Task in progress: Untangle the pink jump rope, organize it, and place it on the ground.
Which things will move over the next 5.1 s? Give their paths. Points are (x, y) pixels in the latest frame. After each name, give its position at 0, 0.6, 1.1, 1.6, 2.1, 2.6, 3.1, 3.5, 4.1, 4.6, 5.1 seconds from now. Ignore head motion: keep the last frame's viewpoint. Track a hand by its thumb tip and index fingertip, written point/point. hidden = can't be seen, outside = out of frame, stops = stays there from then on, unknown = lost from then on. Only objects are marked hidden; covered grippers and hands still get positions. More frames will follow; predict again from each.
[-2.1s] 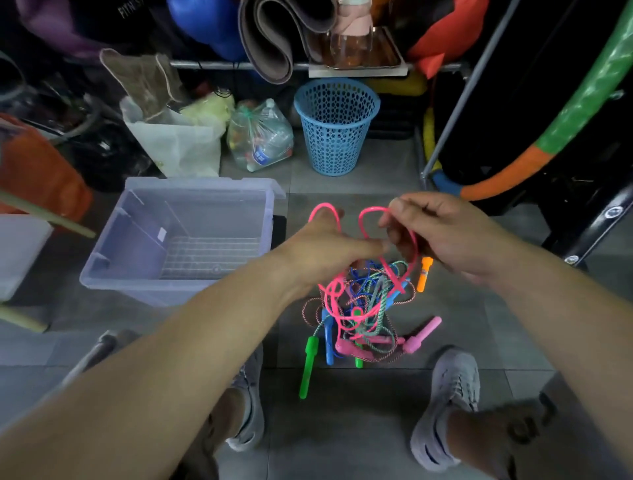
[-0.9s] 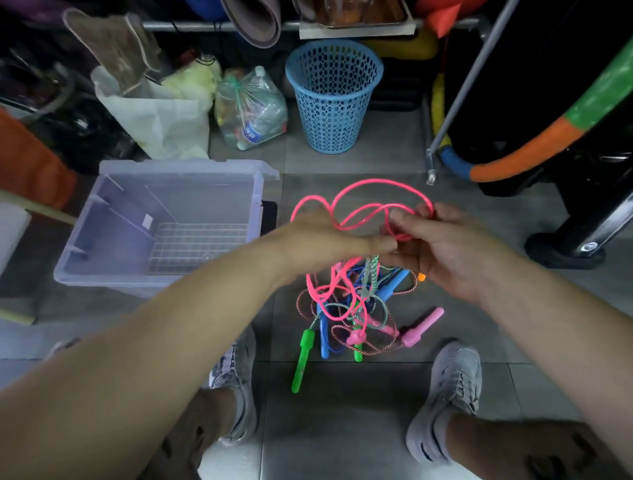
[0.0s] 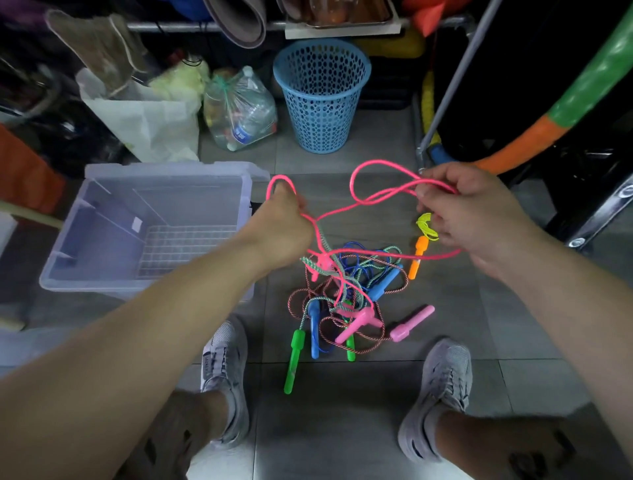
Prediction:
pink jump rope: (351, 233) (373, 228) (361, 249) (361, 236) (351, 244) (362, 231) (340, 285) (324, 230) (347, 228) (367, 245) (346, 236)
left hand: (300, 222)/(302, 211) (293, 254)/(310, 242) (311, 242)/(334, 227) (355, 219)/(340, 242) (340, 198)/(334, 216) (320, 181)/(312, 213) (364, 214)/(355, 243) (247, 127)/(258, 140) (318, 134)/(326, 110) (360, 238)/(356, 224) (351, 205)/(354, 203)
right hand: (420, 188)/(415, 189) (441, 179)/(430, 181) (393, 207)/(386, 207) (421, 174)/(412, 174) (404, 227)/(403, 215) (428, 183)/(419, 202) (365, 229)/(378, 233) (399, 225)/(407, 235) (339, 255)/(344, 273) (380, 200)/(377, 218) (375, 222)/(381, 247)

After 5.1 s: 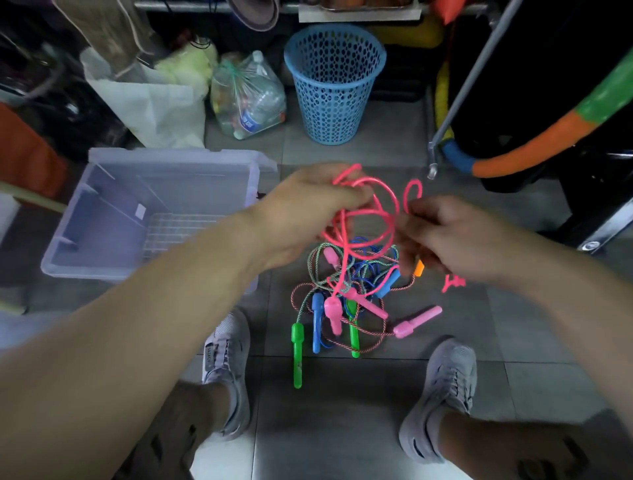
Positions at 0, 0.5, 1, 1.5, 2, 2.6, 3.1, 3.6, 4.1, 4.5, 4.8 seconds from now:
pink jump rope: (361, 233) (354, 273) (359, 205) (391, 225) (369, 244) (356, 236) (346, 265) (341, 254) (320, 247) (314, 256) (337, 246)
left hand: (368, 200)/(372, 198) (385, 241)/(373, 255) (315, 176)/(316, 192) (408, 203)/(395, 209) (365, 175)/(371, 189) (348, 180)/(355, 175) (372, 233)/(357, 262) (351, 210)/(344, 236) (312, 184)/(311, 209) (323, 209)/(328, 203) (333, 235)/(351, 237)
right hand: (392, 218)/(398, 245) (393, 254)/(406, 261) (422, 201)/(419, 228) (432, 111)/(417, 137) (386, 233)/(401, 222) (331, 260)/(320, 279) (400, 191)/(413, 182) (410, 169)/(397, 195) (420, 196)/(422, 220) (355, 241)/(342, 250) (352, 239)/(343, 242)

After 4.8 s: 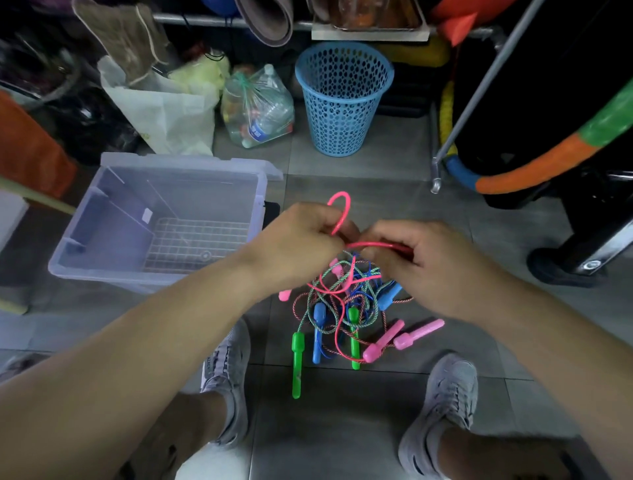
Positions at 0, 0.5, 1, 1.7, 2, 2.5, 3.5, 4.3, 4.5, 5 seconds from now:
pink jump rope: (346, 257) (360, 267) (362, 269) (330, 253) (355, 279) (354, 236) (313, 229) (321, 214) (315, 212) (347, 258)
left hand: (342, 246)/(360, 249) (371, 229)/(387, 243) (371, 217)/(405, 247) (341, 195)/(361, 186) (389, 243)/(408, 256) (356, 165)/(383, 181) (294, 162)/(297, 158) (299, 151)/(289, 164) (300, 145)/(299, 166) (366, 234)/(373, 249)
right hand: (362, 251)/(353, 253) (372, 241)/(395, 241) (406, 215)/(410, 221) (359, 283)/(362, 295) (392, 236)/(403, 232) (383, 231)/(386, 250) (376, 276)/(391, 296) (407, 221)/(404, 237) (380, 258)/(385, 283) (380, 223)/(379, 253)

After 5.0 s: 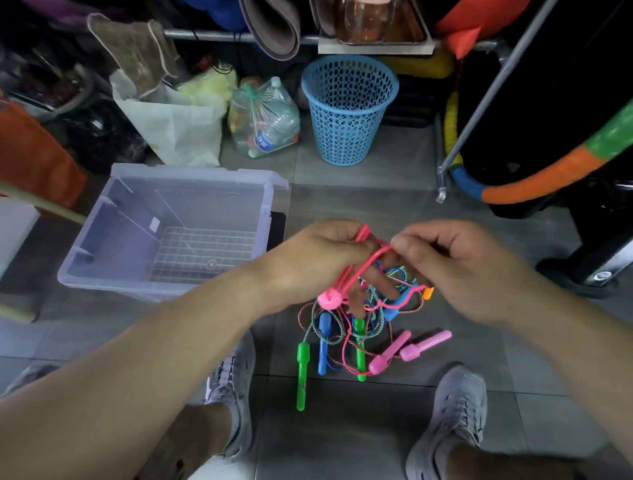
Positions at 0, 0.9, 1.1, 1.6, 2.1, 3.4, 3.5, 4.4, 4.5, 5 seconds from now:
pink jump rope: (356, 272) (365, 275) (354, 243) (312, 205) (326, 215) (341, 225) (343, 225) (354, 234) (348, 227) (363, 239)
left hand: (374, 248)/(381, 264) (389, 219)/(393, 249) (349, 171)/(360, 194) (282, 144)/(303, 130) (330, 181)/(340, 163) (341, 184)/(354, 168) (353, 207)/(366, 185) (352, 183)/(362, 194) (343, 174)/(367, 182) (381, 265)/(375, 251)
right hand: (389, 238)/(387, 268) (395, 202)/(392, 234) (385, 253)/(386, 250) (408, 249)/(408, 244) (356, 305)/(357, 325) (381, 244)/(379, 260) (375, 270)/(379, 274) (395, 248)/(413, 259) (393, 242)/(402, 259) (372, 289)/(363, 277)

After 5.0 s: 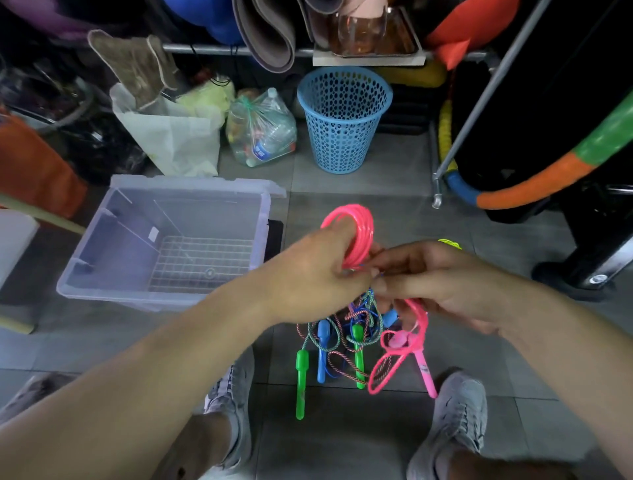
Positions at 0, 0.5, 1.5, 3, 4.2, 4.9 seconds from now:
pink jump rope: (356, 247) (335, 227) (313, 237) (341, 233) (359, 246) (290, 191)
left hand: (374, 273)/(369, 258) (339, 239)/(349, 234) (302, 192)/(292, 205) (339, 192)/(386, 209) (365, 221)/(390, 247) (267, 135)/(299, 146)
right hand: (365, 296)/(356, 284) (414, 224)/(424, 241) (429, 279)/(436, 282) (383, 250)/(373, 270) (424, 201)/(426, 230) (362, 288)/(359, 303)

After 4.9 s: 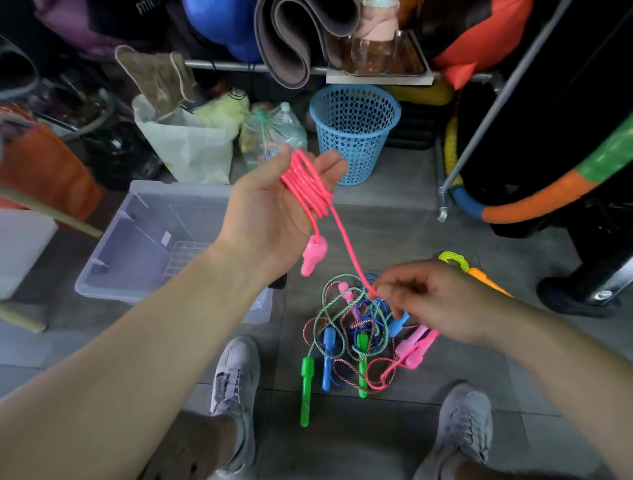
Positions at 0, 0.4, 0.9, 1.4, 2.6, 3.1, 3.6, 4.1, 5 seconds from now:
pink jump rope: (312, 198) (372, 263) (339, 193) (377, 262) (381, 271) (375, 251) (341, 211) (387, 270) (390, 267)
left hand: (293, 147)/(321, 157) (395, 257)/(409, 269) (331, 154)/(356, 147) (400, 250)/(407, 260) (405, 277)/(391, 289) (377, 210)/(395, 237) (327, 169)/(344, 191) (401, 242)/(394, 260) (379, 253)/(375, 257)
right hand: (375, 292)/(373, 305) (401, 240)/(416, 247) (393, 262)/(383, 269) (432, 227)/(437, 239) (414, 235)/(422, 240) (413, 240)/(406, 263) (412, 281)/(411, 298) (400, 252)/(378, 236) (387, 252)/(385, 248)

